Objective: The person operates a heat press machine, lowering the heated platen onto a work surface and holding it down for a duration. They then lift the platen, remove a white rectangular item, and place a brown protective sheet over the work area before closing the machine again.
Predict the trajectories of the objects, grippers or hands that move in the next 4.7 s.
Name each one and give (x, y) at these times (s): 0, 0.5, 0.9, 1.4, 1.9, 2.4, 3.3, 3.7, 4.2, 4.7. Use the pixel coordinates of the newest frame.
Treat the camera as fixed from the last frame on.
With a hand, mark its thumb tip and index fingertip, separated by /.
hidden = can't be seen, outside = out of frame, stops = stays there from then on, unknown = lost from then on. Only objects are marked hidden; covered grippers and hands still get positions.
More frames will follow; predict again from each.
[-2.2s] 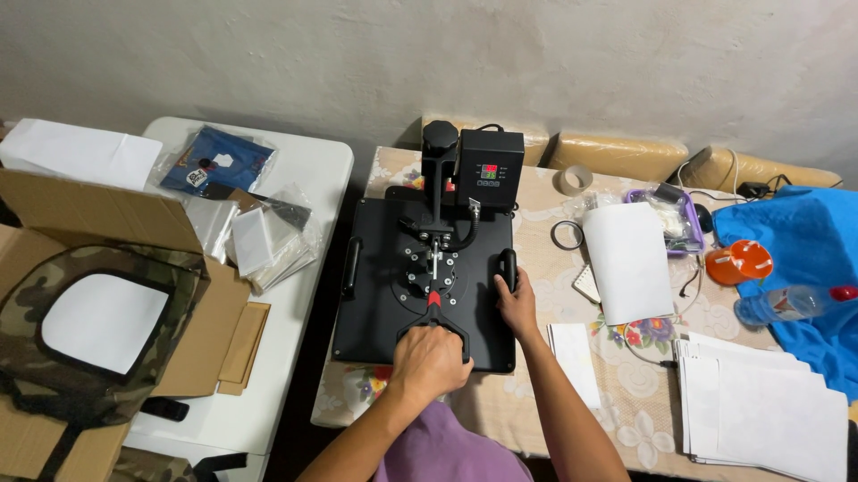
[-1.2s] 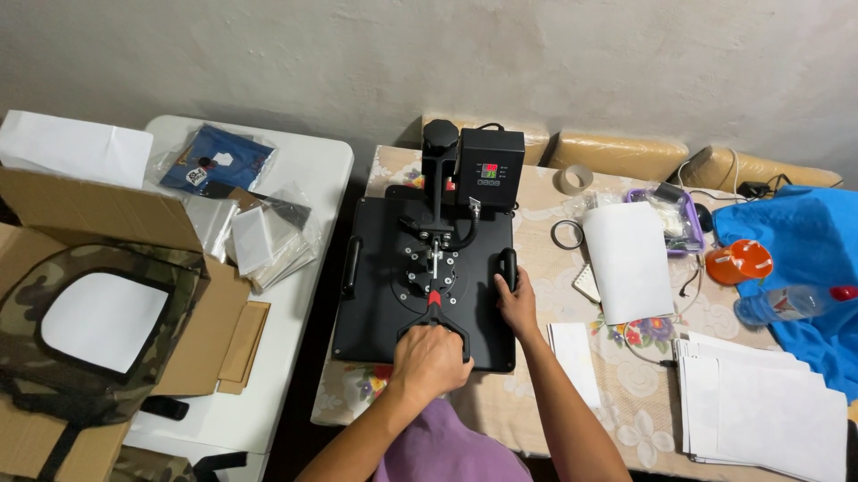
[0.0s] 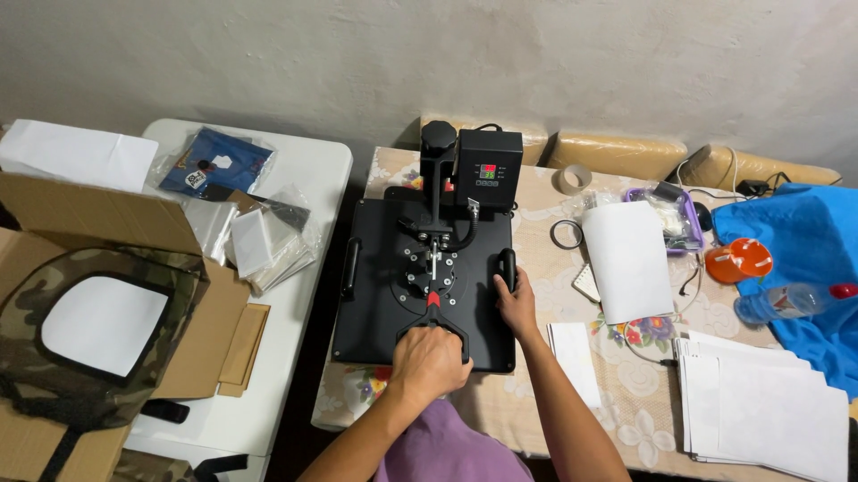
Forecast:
black heat press: (426, 260) (427, 260) (427, 261) (428, 259) (427, 258) (427, 260) (433, 262) (432, 259) (421, 258) (365, 228)
left hand: (468, 357)/(444, 363) (467, 357)/(444, 363) (467, 356)/(445, 361) (466, 354)/(449, 356) (461, 359)/(448, 353) (448, 349)/(459, 341) (473, 205)/(464, 186) (470, 142)/(453, 130) (509, 267)/(492, 243) (382, 294)/(387, 274)
right hand: (497, 275)/(504, 267) (497, 276)/(505, 266) (496, 275)/(505, 267) (496, 275)/(503, 269) (497, 275)/(504, 266) (496, 276)/(504, 267) (499, 268)/(511, 258) (500, 274)/(518, 261) (488, 306)/(512, 287) (428, 347)/(427, 326)

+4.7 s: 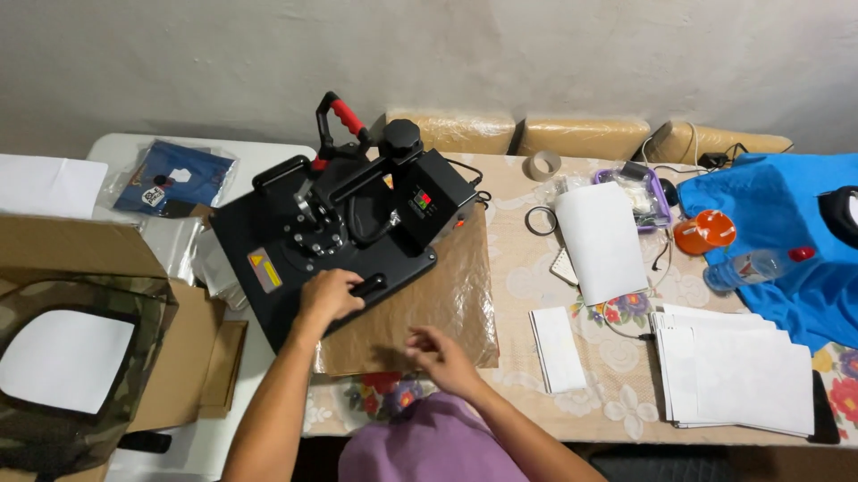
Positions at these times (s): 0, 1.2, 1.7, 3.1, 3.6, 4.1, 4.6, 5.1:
black heat press: (335, 234) (319, 199) stops
brown protective sheet: (429, 301) (479, 295) (514, 299) (519, 341) (525, 339) (537, 330) (538, 338) (544, 333)
stack of narrow white paper strips: (558, 349) (558, 349) (558, 349) (559, 353) (615, 365) stops
left hand: (358, 303)/(362, 281) (392, 340)/(392, 332) (487, 366)/(491, 358) (496, 395)/(469, 388) (501, 396)/(483, 388) (527, 383)/(509, 378) (506, 385)/(493, 370) (392, 345)/(386, 342)
right hand: (409, 352)/(407, 330) (576, 296)/(583, 298) (506, 382)/(500, 372) (551, 361)/(563, 360) (627, 369)/(647, 360) (577, 386)/(585, 374) (580, 397)/(587, 390) (495, 349)/(507, 335)

